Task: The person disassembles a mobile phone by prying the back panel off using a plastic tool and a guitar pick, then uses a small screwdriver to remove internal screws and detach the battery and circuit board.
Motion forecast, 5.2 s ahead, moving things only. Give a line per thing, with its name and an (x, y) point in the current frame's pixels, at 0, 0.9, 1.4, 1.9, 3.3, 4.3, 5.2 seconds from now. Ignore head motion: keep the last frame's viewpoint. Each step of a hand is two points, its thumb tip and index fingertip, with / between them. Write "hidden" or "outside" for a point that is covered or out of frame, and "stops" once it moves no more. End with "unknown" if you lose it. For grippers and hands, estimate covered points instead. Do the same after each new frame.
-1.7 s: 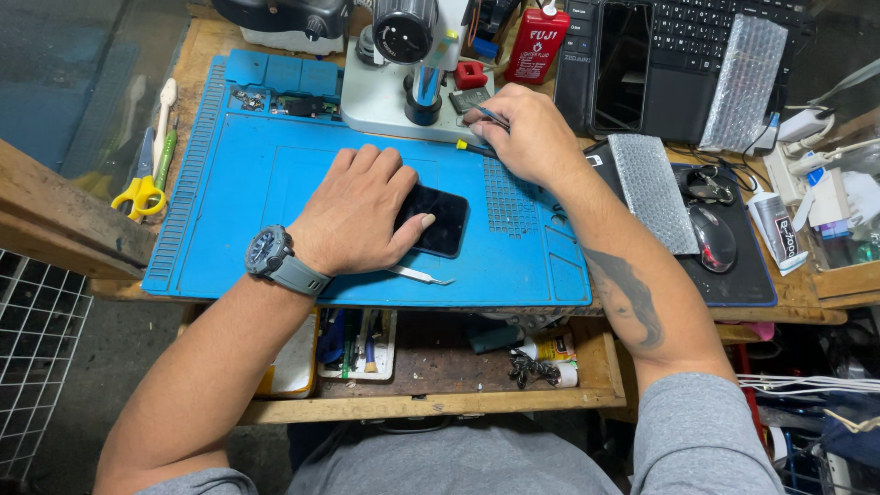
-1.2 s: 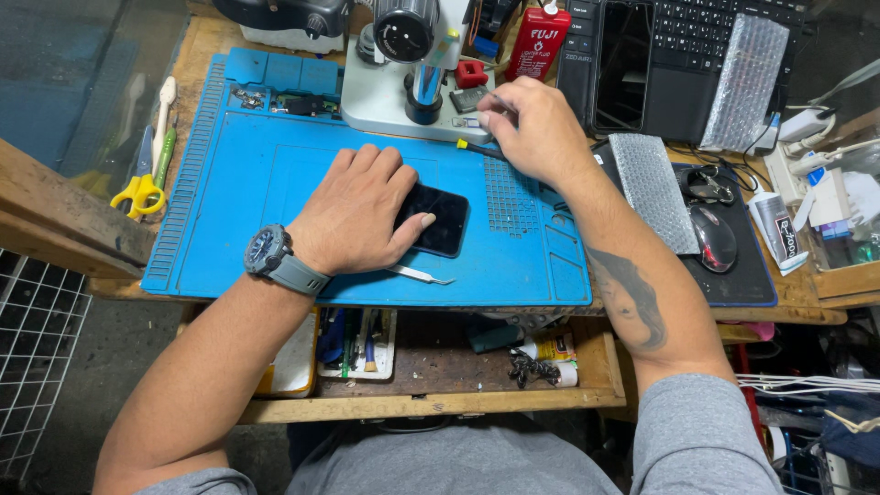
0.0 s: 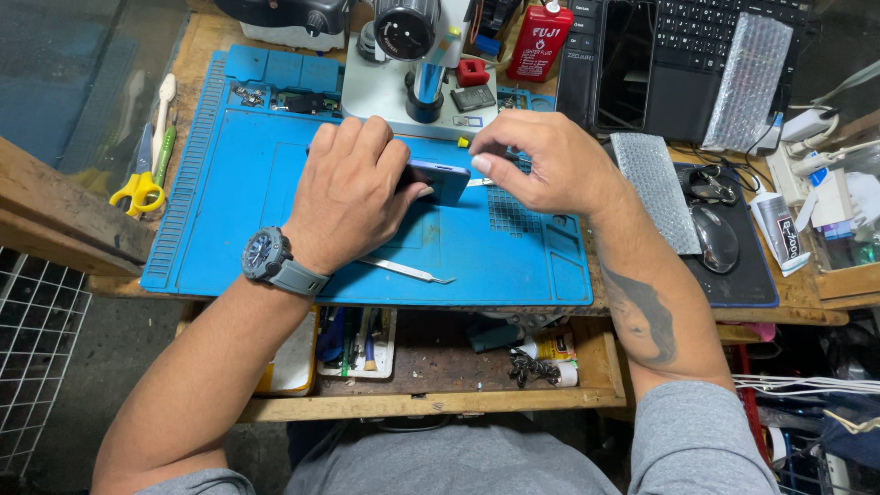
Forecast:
purple-edged smartphone: (424, 179) (411, 122) (510, 116) (506, 164) (509, 156) (503, 178) (489, 191)
curved metal tweezers: (404, 269) (367, 282) (380, 282) (454, 220) hidden hidden hidden
left hand: (425, 191)/(395, 168) (405, 130)/(369, 113) (503, 143)/(456, 55) (504, 180)/(473, 112) (526, 192)/(517, 142) (509, 201)/(516, 164) (504, 204)/(522, 168)
right hand: (479, 164)/(480, 153) (423, 283)/(434, 267) (454, 271)/(429, 258) (535, 144)/(536, 129) (570, 202)/(580, 119) (542, 171)/(536, 139) (508, 152)/(523, 147)

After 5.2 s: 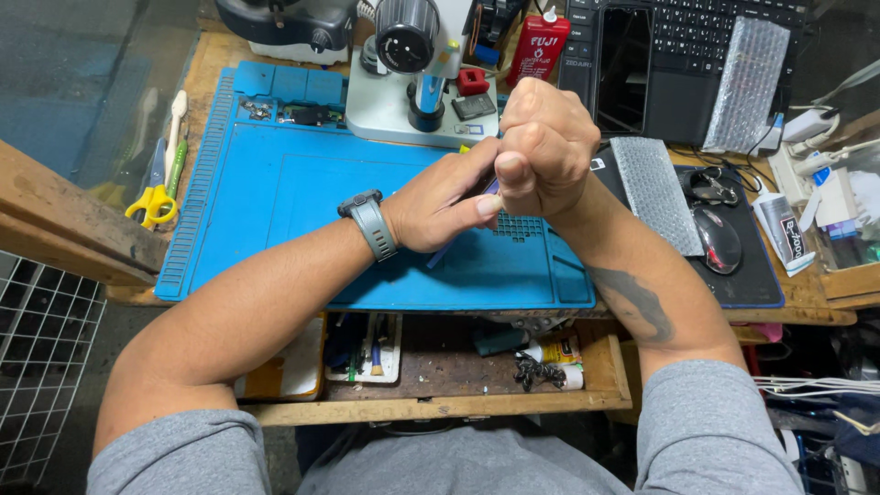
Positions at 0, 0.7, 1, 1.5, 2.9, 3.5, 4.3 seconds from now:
purple-edged smartphone: (484, 193) (471, 202) (465, 207) (481, 195) (518, 176) (485, 193) (469, 203)
left hand: (498, 204)/(516, 171) (495, 199)/(524, 161) (494, 197)/(518, 166) (501, 176)/(515, 165) (510, 165)/(520, 174) (460, 205)/(470, 176) (442, 221)/(433, 198)
right hand: (498, 153)/(514, 150) (482, 162)/(511, 154) (481, 181)/(508, 152) (498, 215)/(510, 121) (419, 312)/(468, 273) (419, 311)/(450, 265) (523, 144)/(528, 127)

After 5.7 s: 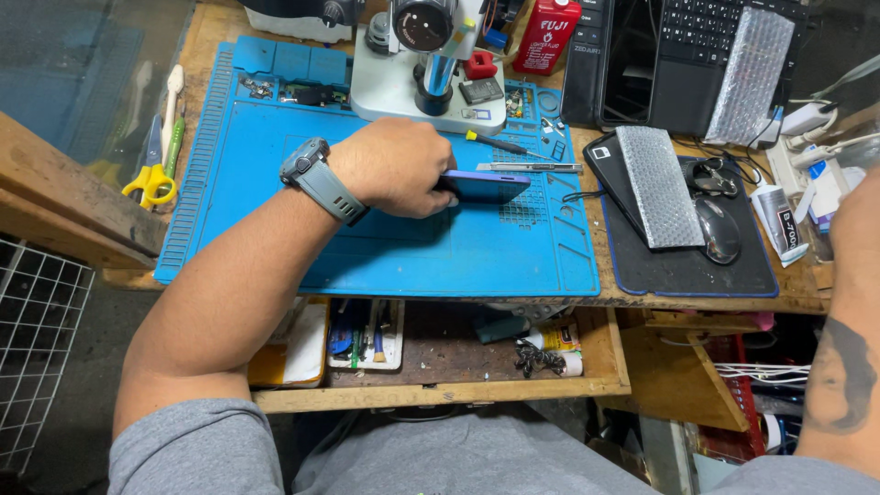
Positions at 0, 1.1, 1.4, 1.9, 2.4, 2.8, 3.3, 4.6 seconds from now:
white plastic pry card: hidden (652, 106) (557, 114) (553, 177) (551, 184) (529, 205) (525, 221) (514, 215)
left hand: (445, 205)/(426, 180) (440, 202)/(429, 180) (446, 202)/(423, 182) (445, 199)/(434, 172) (466, 197)/(430, 178) (466, 197)/(418, 180) (458, 207)/(415, 190) (460, 199)/(415, 189)
right hand: (838, 182)/(853, 169) (666, 107)/(677, 99) (553, 121)/(557, 102) (540, 193)/(534, 181) (520, 181)/(517, 159) (512, 192)/(512, 169) (519, 193)/(507, 178) (509, 196)/(499, 174)

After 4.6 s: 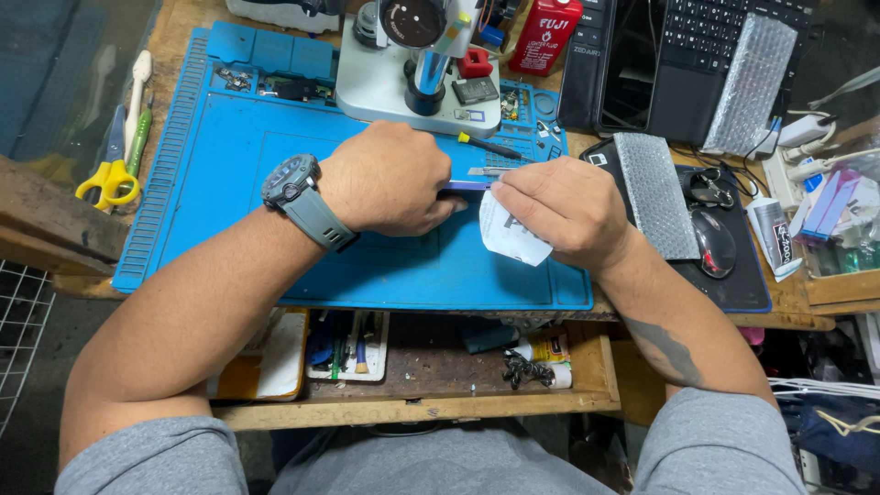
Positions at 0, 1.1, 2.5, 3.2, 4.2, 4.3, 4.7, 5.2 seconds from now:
purple-edged smartphone: (465, 186) (384, 185) (479, 132) (480, 164) (447, 205) (448, 208) (461, 221) (465, 217)
white plastic pry card: (513, 230) (411, 232) (629, 56) (548, 108) stops
left hand: (455, 208)/(408, 195) (386, 207)/(387, 192) (503, 187)/(467, 57) (493, 204)/(514, 85) (495, 203)/(521, 151) (500, 205)/(522, 177) (514, 208)/(536, 217) (502, 200)/(536, 199)
right hand: (507, 208)/(498, 186) (426, 208)/(408, 180) (600, 76)/(591, 88) (486, 225)/(544, 166) (490, 180)/(514, 185) (490, 190)/(523, 183) (493, 214)/(555, 183) (483, 229)/(566, 182)

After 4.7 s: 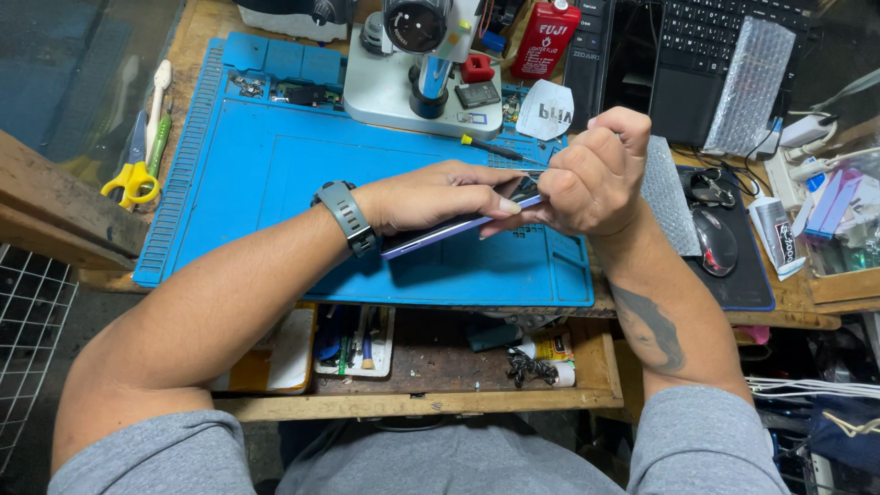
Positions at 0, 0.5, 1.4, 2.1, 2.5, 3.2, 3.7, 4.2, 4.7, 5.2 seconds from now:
purple-edged smartphone: (461, 220) (464, 216) (470, 163) (478, 184) (478, 197) (445, 205) (419, 207) (417, 217) (460, 177) (460, 171)
left hand: (511, 206)/(534, 216) (500, 199)/(534, 198) (470, 206)/(466, 112) (475, 214)/(482, 142) (461, 222)/(485, 159) (403, 210)/(383, 164) (379, 203)/(361, 159) (364, 205)/(350, 139) (428, 156)/(451, 112) (486, 235)/(455, 92)
right hand: (491, 212)/(551, 181) (482, 227)/(561, 180) (523, 183)/(504, 99) (523, 167)/(503, 139) (521, 170)/(503, 157) (505, 206)/(478, 179) (473, 217)/(438, 192) (361, 166)/(363, 153) (485, 215)/(476, 153) (492, 199)/(486, 139)

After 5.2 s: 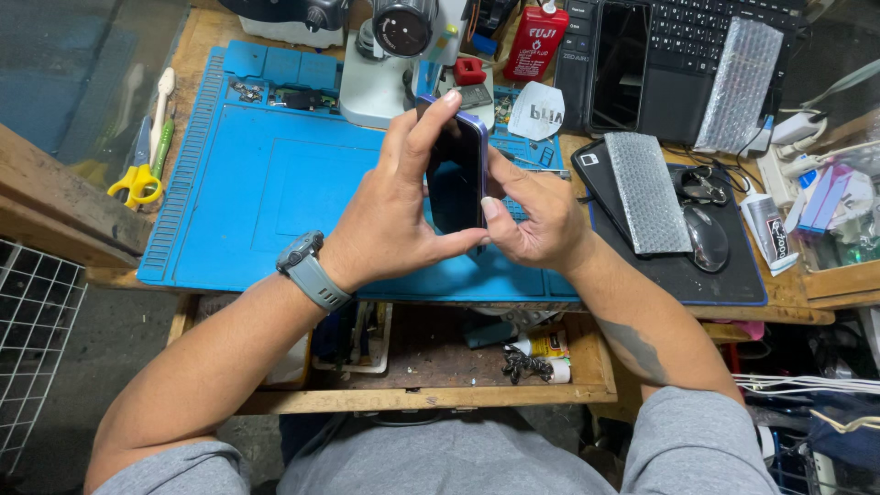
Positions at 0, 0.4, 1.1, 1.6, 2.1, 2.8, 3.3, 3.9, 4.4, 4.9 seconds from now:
purple-edged smartphone: (457, 172) (464, 169) (478, 184) (479, 189) (486, 188) (488, 182) (460, 160) (446, 162) (433, 168) (419, 166)
left hand: (483, 236)/(451, 94) (482, 234)/(464, 110) (476, 244)/(457, 113) (479, 247)/(457, 117) (481, 247)/(470, 121) (478, 246)/(473, 129) (480, 243)/(412, 82) (465, 235)/(406, 68) (449, 224)/(402, 69) (421, 216)/(412, 76)
right hand: (489, 200)/(483, 140) (484, 204)/(514, 130) (495, 199)/(504, 150) (510, 191)/(515, 149) (528, 180)/(518, 150) (519, 151)/(470, 84) (497, 195)/(459, 107) (462, 265)/(457, 166) (462, 246)/(458, 149) (472, 229)/(467, 136)

